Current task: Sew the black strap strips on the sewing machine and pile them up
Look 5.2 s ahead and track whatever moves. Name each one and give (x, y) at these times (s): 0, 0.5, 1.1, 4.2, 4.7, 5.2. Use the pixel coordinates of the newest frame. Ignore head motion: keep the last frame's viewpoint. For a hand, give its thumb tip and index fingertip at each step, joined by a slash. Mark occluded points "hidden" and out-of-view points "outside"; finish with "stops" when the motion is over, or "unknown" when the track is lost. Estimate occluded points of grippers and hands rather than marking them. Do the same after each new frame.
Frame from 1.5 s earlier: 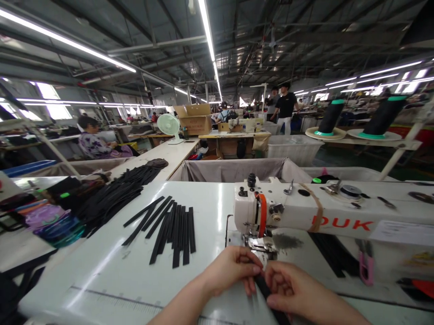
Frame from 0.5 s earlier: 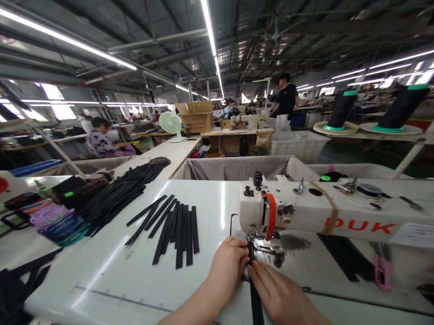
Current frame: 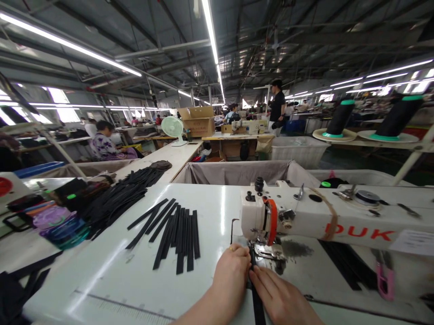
black strap strip: (257, 296) (256, 289) (256, 289) (259, 292) (256, 275) (253, 253)
right hand: (271, 288)/(251, 273) (266, 284)/(251, 273) (267, 284)/(251, 273) (267, 282)/(249, 272) (272, 290)/(260, 293) (268, 277)/(254, 268)

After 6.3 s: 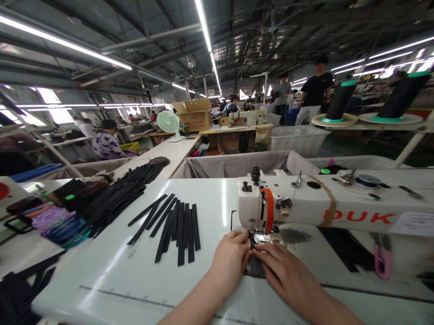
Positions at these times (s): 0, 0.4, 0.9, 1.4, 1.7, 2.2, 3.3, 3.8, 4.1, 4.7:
black strap strip: (252, 239) (251, 240) (221, 218) (252, 276) (255, 271) (255, 269) (252, 243) (251, 238) stops
left hand: (252, 249)/(254, 253) (246, 244)/(251, 247) (220, 216)/(222, 218) (249, 254)/(247, 248) (251, 252)/(255, 258) (250, 249)/(255, 254) (252, 252)/(256, 259) (251, 247)/(255, 248) (251, 247)/(255, 245) (251, 246)/(255, 250)
right hand: (267, 263)/(252, 254) (266, 265)/(252, 255) (268, 263)/(254, 256) (267, 278)/(249, 270) (267, 272)/(253, 266) (263, 268)/(253, 266) (264, 263)/(253, 256) (263, 257)/(252, 246) stops

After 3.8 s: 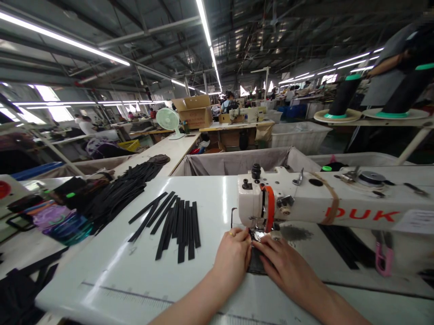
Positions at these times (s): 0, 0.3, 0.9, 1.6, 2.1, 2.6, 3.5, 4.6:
black strap strip: (252, 236) (251, 235) (251, 234) (198, 211) (200, 222) stops
black strap strip: hidden hidden hidden hidden (276, 285) (251, 283) (259, 279) (253, 249)
left hand: (251, 245)/(255, 245) (251, 245)/(255, 242) (251, 243)/(255, 247) (212, 220)/(214, 229) (273, 266)/(269, 258) (248, 244)/(249, 238) (250, 247)/(256, 247) (252, 247)/(253, 250)
right hand: (263, 254)/(252, 244) (263, 255)/(252, 244) (264, 256)/(253, 247) (317, 235)/(316, 233) (277, 296)/(283, 295) (263, 287)/(247, 280) (271, 272)/(249, 262) (265, 270)/(255, 269)

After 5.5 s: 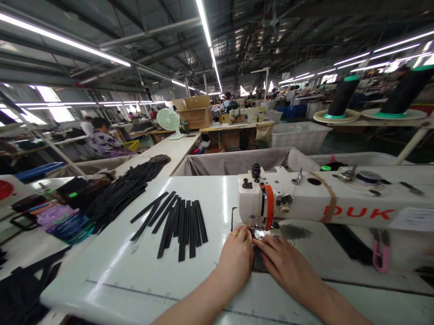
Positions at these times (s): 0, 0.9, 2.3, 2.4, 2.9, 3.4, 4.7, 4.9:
black strap strip: (252, 235) (250, 233) (258, 284) (257, 283) (259, 276) (258, 264) (253, 237) (252, 236)
left hand: (250, 244)/(255, 238) (243, 233)/(250, 233) (251, 242)/(254, 251) (251, 242)/(254, 251) (251, 244)/(254, 251) (251, 244)/(255, 251) (251, 243)/(255, 250) (250, 242)/(255, 247)
right hand: (264, 252)/(253, 242) (265, 253)/(254, 244) (271, 269)/(251, 258) (272, 269)/(251, 259) (265, 266)/(251, 259) (271, 274)/(258, 275) (265, 257)/(254, 245) (265, 256)/(253, 244)

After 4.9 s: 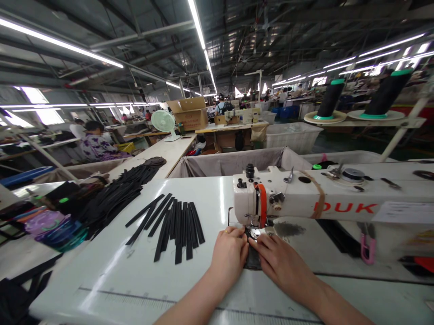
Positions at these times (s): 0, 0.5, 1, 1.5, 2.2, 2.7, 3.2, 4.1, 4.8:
black strap strip: (248, 235) (250, 236) (205, 215) (199, 221) stops
black strap strip: hidden hidden hidden (267, 276) (253, 279) (256, 279) (255, 279) (253, 258) (249, 238)
left hand: (247, 241)/(251, 245) (243, 236)/(249, 240) (209, 222)/(212, 228) (266, 250)/(262, 249) (253, 249)/(246, 244) (249, 245)/(251, 248) (253, 248)/(251, 237) (249, 243)/(251, 247) (250, 243)/(252, 247)
right hand: (261, 254)/(249, 242) (265, 251)/(253, 244) (299, 230)/(293, 229) (266, 275)/(266, 278) (264, 276)/(247, 272) (270, 272)/(248, 263) (269, 270)/(249, 262) (267, 268)/(255, 270) (266, 253)/(250, 245)

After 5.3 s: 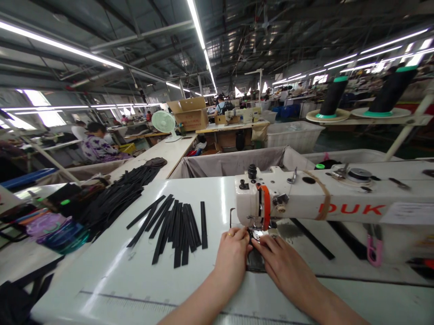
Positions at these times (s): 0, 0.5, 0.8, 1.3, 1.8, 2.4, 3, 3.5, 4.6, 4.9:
black strap strip: (251, 237) (250, 235) (250, 235) (248, 234) (221, 213) (255, 268) (255, 267) (255, 261) (251, 239) (250, 236)
left hand: (251, 243)/(253, 243) (250, 243)/(252, 241) (250, 240)/(252, 241) (244, 230)/(249, 230) (213, 214)/(217, 217) (243, 246)/(245, 243) (249, 246)/(254, 249) (249, 243)/(253, 250) (247, 244)/(254, 248) (249, 243)/(256, 247)
right hand: (269, 254)/(252, 244) (268, 254)/(252, 246) (268, 255)/(252, 245) (268, 257)/(252, 245) (270, 257)/(254, 251) (270, 273)/(248, 264) (270, 273)/(249, 260) (271, 271)/(248, 259) (268, 256)/(253, 250) (268, 253)/(252, 242)

